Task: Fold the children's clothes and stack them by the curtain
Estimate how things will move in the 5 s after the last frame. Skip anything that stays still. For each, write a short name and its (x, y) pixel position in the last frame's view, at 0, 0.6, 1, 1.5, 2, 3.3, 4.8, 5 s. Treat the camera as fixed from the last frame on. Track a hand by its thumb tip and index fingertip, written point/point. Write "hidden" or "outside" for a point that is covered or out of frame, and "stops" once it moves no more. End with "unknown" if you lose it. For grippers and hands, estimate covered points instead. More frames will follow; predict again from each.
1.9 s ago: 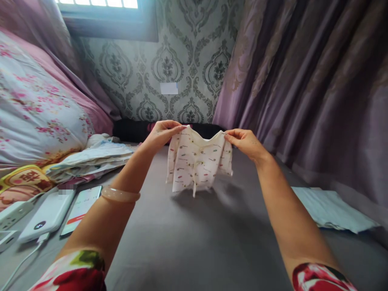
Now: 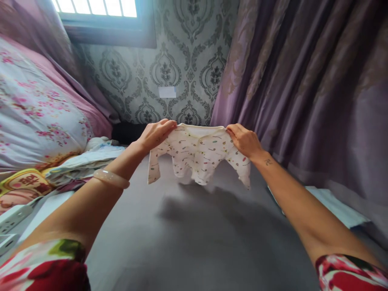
white patterned baby shirt: (200, 153) (200, 166) (194, 197) (194, 198) (194, 192) (193, 186) (193, 184) (194, 183)
left hand: (175, 129)/(177, 126) (165, 135)/(170, 130) (176, 156)/(175, 158) (179, 166)/(179, 167) (180, 163)/(180, 165) (187, 170)/(184, 165) (222, 184)/(225, 171) (224, 185)/(227, 177)
right hand: (228, 131)/(225, 130) (242, 140)/(236, 138) (221, 160)/(219, 162) (212, 170)/(212, 171) (210, 167)/(209, 168) (197, 170)/(203, 165) (233, 181)/(233, 181) (226, 182)/(225, 182)

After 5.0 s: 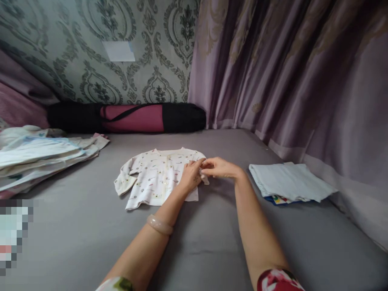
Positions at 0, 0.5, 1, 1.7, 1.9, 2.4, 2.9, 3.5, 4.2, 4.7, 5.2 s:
left hand: (203, 172)/(206, 162) (197, 167)/(203, 163) (192, 167)/(196, 161) (196, 173)/(198, 165) (196, 173)/(199, 165) (199, 174)/(192, 161) (200, 173)/(192, 163) (201, 174)/(194, 163) (189, 167)/(188, 161) (138, 172)/(140, 168) (119, 171)/(120, 168)
right hand: (203, 171)/(202, 170) (202, 158)/(202, 172) (218, 162)/(219, 161) (231, 164)/(224, 160) (232, 168)/(226, 165) (191, 158)/(194, 153) (206, 162)/(211, 157) (209, 161)/(210, 153) (186, 159)/(187, 150) (167, 157)/(174, 150) (147, 162)/(151, 153)

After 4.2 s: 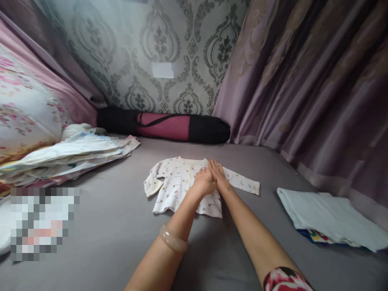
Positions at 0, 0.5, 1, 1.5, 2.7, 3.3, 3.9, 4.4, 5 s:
left hand: (214, 180)/(212, 174) (166, 177)/(166, 173) (149, 174)/(149, 170) (154, 186)/(156, 185) (125, 173)/(122, 166) (124, 176)/(130, 171) (124, 175)/(129, 169) (126, 180)/(130, 173) (120, 173)/(120, 169)
right hand: (208, 171)/(209, 162) (191, 167)/(196, 160) (172, 168)/(176, 160) (164, 165)/(169, 158) (163, 166)/(168, 159) (154, 169)/(160, 160) (144, 172)/(151, 163) (133, 176)/(139, 167) (120, 186)/(123, 171)

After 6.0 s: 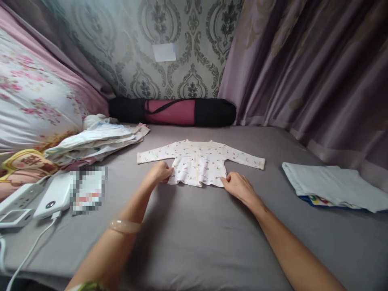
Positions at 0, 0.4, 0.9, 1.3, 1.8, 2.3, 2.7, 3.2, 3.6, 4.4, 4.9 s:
left hand: (172, 170)/(170, 177) (176, 175)/(171, 177) (171, 174)/(172, 174) (182, 173)/(188, 168) (210, 173)/(215, 171) (224, 181)/(229, 174) (236, 194)/(237, 180) (235, 200)/(239, 200) (168, 158)/(171, 157) (171, 154)/(172, 153) (174, 156)/(173, 147)
right hand: (223, 178)/(226, 183) (225, 179)/(225, 179) (229, 180)/(224, 175) (215, 174)/(212, 165) (222, 163)/(215, 160) (231, 156)/(226, 155) (232, 156)/(226, 154) (208, 163)/(211, 155) (203, 163)/(203, 157) (171, 175)/(168, 176) (174, 171)/(172, 169)

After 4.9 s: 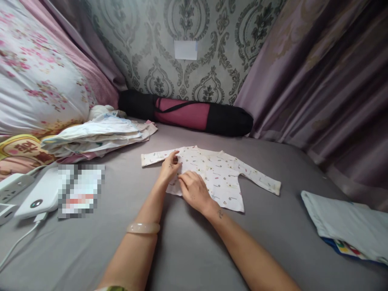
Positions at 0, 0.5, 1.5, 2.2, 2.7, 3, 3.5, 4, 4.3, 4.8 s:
white patterned baby shirt: (207, 176) (207, 176) (207, 176) (207, 176) (206, 175) (206, 175) (211, 175) (219, 177) (217, 176) (215, 177)
left hand: (180, 164)/(180, 153) (176, 167)/(182, 161) (196, 174)/(193, 165) (212, 186)/(207, 172) (215, 192)/(208, 172) (218, 177)/(212, 172) (235, 172)/(234, 161) (239, 176)/(238, 160) (239, 176)/(237, 162) (215, 152)/(213, 153)
right hand: (179, 183)/(177, 180) (170, 209)/(167, 190) (205, 182)/(208, 171) (226, 168)/(228, 162) (271, 181)/(271, 179) (268, 178)/(268, 178) (277, 163)/(277, 165) (265, 147)/(263, 152) (258, 147)/(255, 150) (248, 146)/(246, 151)

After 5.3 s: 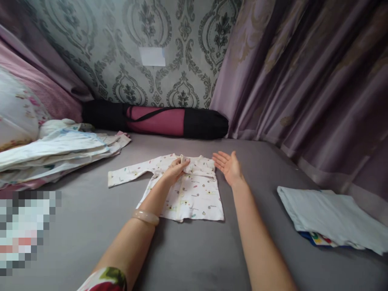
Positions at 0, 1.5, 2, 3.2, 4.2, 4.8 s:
left hand: (191, 160)/(190, 161) (175, 168)/(178, 164) (177, 193)/(181, 184) (174, 194)/(172, 185) (173, 194)/(173, 186) (163, 192)/(172, 185)
right hand: (233, 151)/(216, 151) (206, 170)/(209, 162) (205, 169)/(208, 161) (184, 168)/(187, 160) (171, 168)/(176, 159) (162, 164)/(167, 156)

